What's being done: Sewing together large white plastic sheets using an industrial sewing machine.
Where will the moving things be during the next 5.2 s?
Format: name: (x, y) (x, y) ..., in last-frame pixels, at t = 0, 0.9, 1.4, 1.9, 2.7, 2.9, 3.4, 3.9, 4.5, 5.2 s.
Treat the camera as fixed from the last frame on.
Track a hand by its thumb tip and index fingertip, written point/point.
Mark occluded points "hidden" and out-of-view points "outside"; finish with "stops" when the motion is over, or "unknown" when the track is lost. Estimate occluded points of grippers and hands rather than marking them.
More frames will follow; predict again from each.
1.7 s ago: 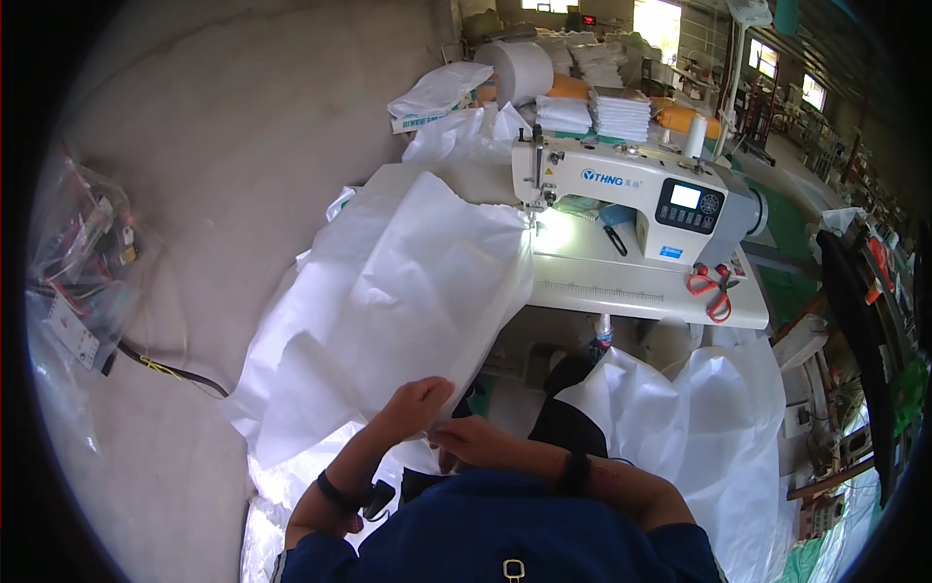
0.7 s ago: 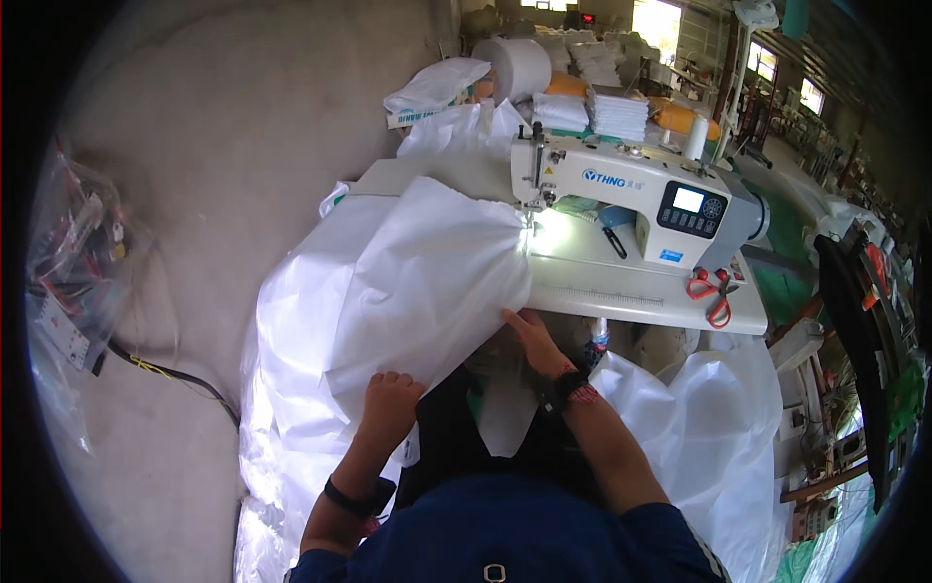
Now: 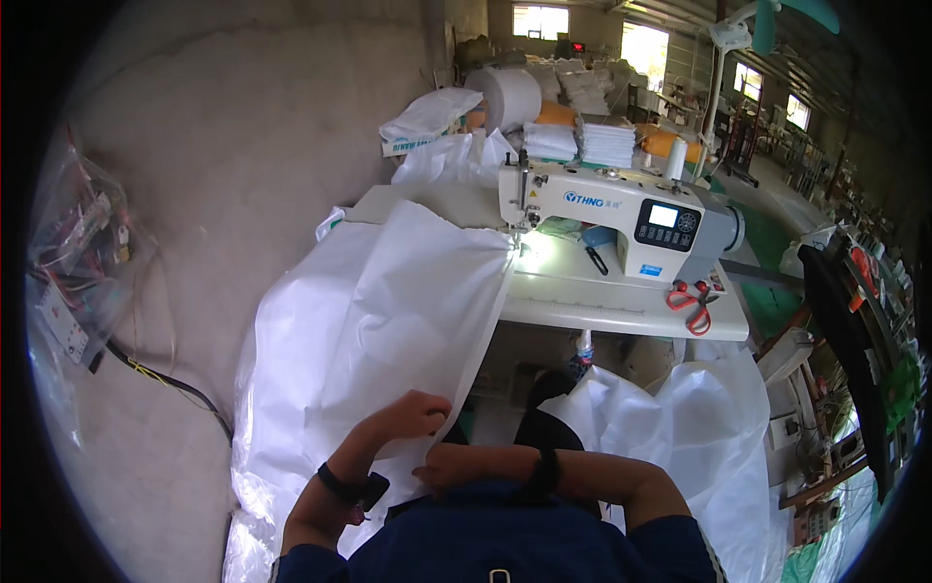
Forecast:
large white plastic sheet with clear liner: (386, 335) (408, 311) (408, 315) (405, 299) (410, 275) (409, 276) (411, 261) (398, 264) (420, 257) (414, 258)
left hand: (444, 417)/(448, 415) (480, 430)/(471, 431) (484, 435)/(475, 433) (483, 386)/(474, 392) (482, 348)/(484, 340) (418, 316)/(416, 305) (411, 276)/(404, 260) (401, 280)/(394, 269) (394, 261)/(394, 237) (398, 273)/(398, 258)
right hand: (415, 477)/(437, 492) (494, 356)/(496, 356) (511, 290)/(517, 281) (502, 315)/(514, 297) (507, 313)/(516, 297) (511, 298)/(517, 287) (512, 270)/(517, 271) (483, 366)/(482, 376) (459, 372)/(450, 383) (509, 340)/(504, 342)

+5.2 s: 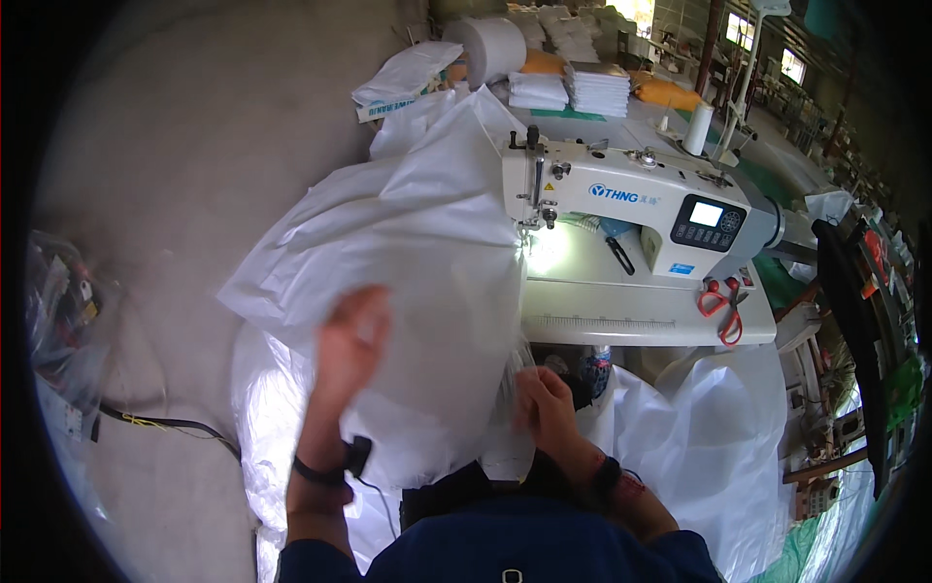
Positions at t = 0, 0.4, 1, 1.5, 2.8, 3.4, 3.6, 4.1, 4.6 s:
large white plastic sheet with clear liner: (400, 284) (399, 298) (405, 312) (397, 303) (401, 297) (401, 292) (399, 297) (392, 304) (397, 295)
left hand: (383, 317)/(381, 298) (506, 396)/(490, 368) (484, 388)/(482, 393) (448, 363)/(444, 360) (489, 418)/(495, 419) (495, 421)/(483, 425) (499, 437)/(489, 440) (512, 426)/(505, 430) (521, 388)/(524, 389)
right hand: (528, 380)/(522, 381) (547, 431)/(534, 434) (500, 424)/(500, 414) (427, 406)/(423, 389) (481, 467)/(479, 462) (428, 459)/(421, 458) (489, 418)/(487, 411) (521, 307)/(526, 296) (521, 340)/(533, 307)

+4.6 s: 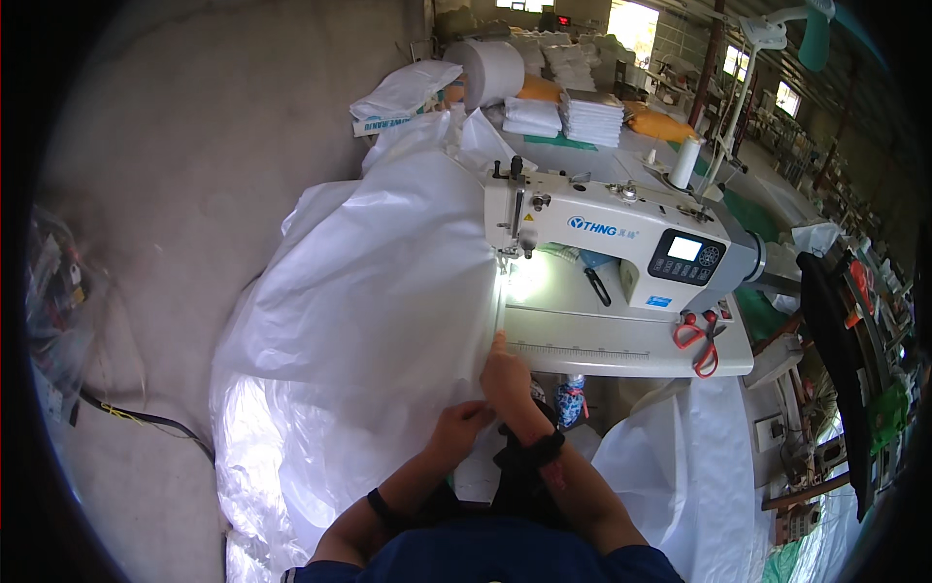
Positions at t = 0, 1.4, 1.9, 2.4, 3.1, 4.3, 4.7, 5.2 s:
large white plastic sheet with clear liner: (376, 313) (380, 282) (364, 289) (347, 324) (367, 324) (370, 278) (349, 297) (322, 316)
left hand: (491, 412)/(495, 413) (350, 297)/(350, 272) (260, 289)/(268, 274) (419, 509)/(423, 505) (392, 332)/(378, 309) (344, 277)/(344, 282) (392, 375)/(386, 341) (280, 339)/(285, 329)
right hand: (495, 365)/(508, 333) (501, 297)/(508, 295) (503, 299)/(507, 294) (470, 384)/(470, 384) (471, 400)/(458, 401) (349, 432)/(337, 403) (350, 443)/(334, 417) (383, 393)/(381, 398)

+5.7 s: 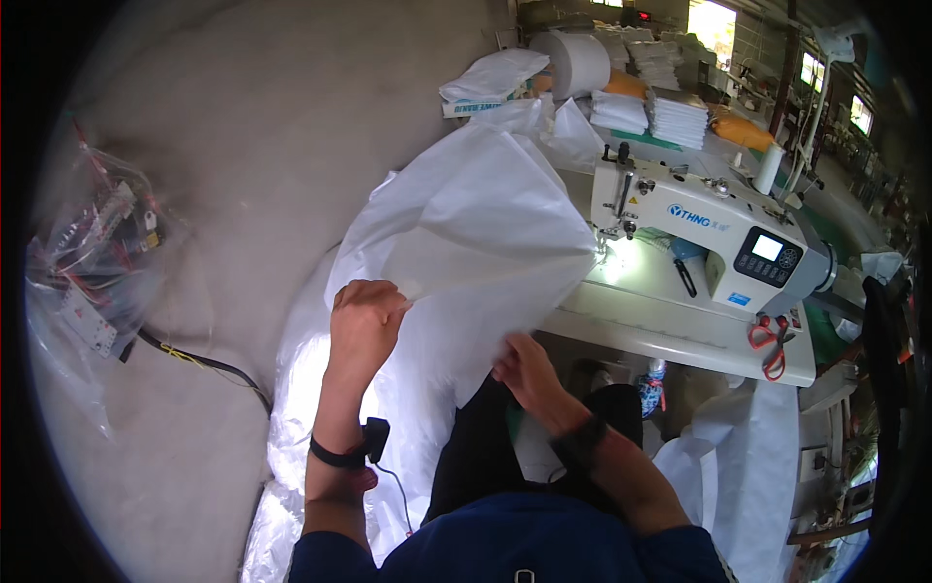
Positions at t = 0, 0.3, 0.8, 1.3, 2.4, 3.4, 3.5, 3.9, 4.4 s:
large white plastic sheet with clear liner: (444, 270) (469, 292) (462, 301) (473, 302) (476, 295) (481, 297) (476, 292) (476, 289) (470, 294)
left hand: (405, 307)/(399, 307) (428, 338)/(420, 338) (421, 357)/(415, 360) (517, 442)/(506, 446) (565, 345)/(557, 343) (571, 360)/(560, 360) (573, 342)/(561, 342) (585, 275)/(596, 269) (578, 291)/(588, 280)
right hand: (513, 340)/(513, 353) (562, 398)/(548, 391) (526, 473)/(519, 469) (552, 393)/(555, 399) (523, 396)/(523, 405) (611, 295)/(619, 298) (600, 283)/(610, 283) (601, 281)/(610, 283) (594, 290)/(598, 295)

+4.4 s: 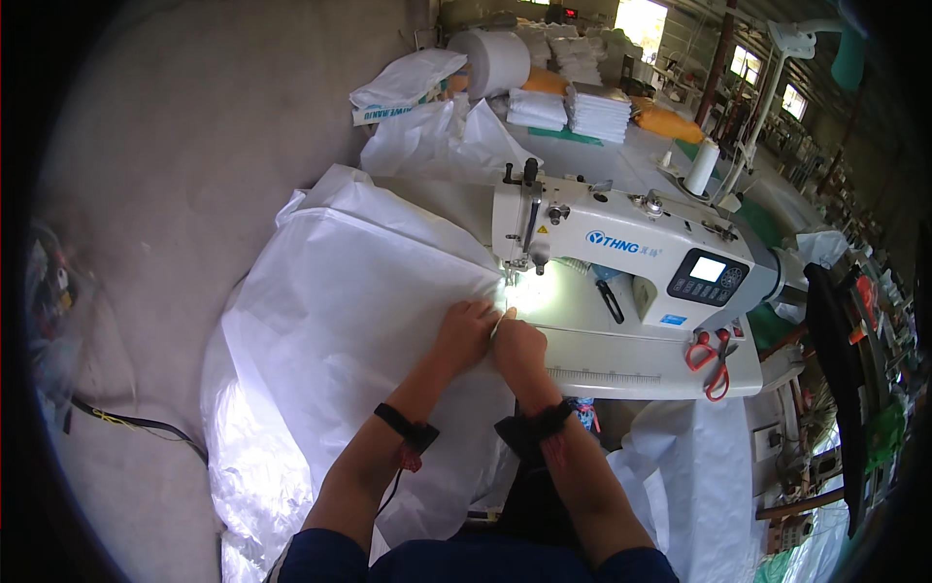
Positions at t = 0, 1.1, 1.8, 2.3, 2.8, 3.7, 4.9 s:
large white plastic sheet with clear liner: (367, 343) (375, 368) (373, 370) (361, 356) (361, 368) (356, 340) (365, 306)
left hand: (487, 328)/(498, 314) (463, 458)/(460, 438) (473, 463)/(473, 449) (453, 473)/(448, 468) (470, 486)/(461, 487) (462, 418)/(461, 413) (371, 280)/(368, 265)
right hand: (505, 327)/(510, 330) (489, 458)/(482, 451) (470, 478)/(465, 474) (418, 443)/(415, 438) (493, 381)/(507, 364) (497, 372)/(507, 348) (505, 383)/(500, 389)

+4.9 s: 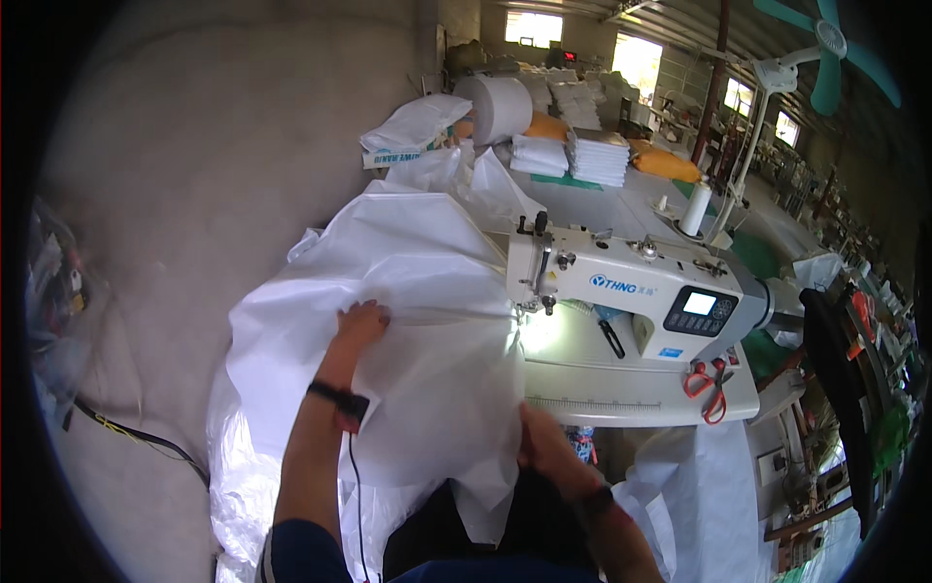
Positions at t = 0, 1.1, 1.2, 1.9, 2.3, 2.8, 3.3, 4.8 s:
large white plastic sheet with clear liner: (386, 343) (391, 334) (388, 339) (367, 377) (330, 401) (368, 358) (382, 341) (374, 392)
left hand: (390, 319)/(387, 305) (385, 317)/(389, 302) (380, 322)/(385, 305) (432, 495)/(412, 470) (342, 475)/(307, 454) (189, 325)/(186, 316) (342, 349)/(318, 325) (413, 462)/(408, 451)
right hand: (517, 413)/(511, 420) (417, 540)/(403, 529) (425, 539)/(414, 528) (451, 513)/(441, 509) (437, 521)/(417, 517) (399, 531)/(391, 531) (409, 460)/(407, 456) (487, 497)/(478, 497)

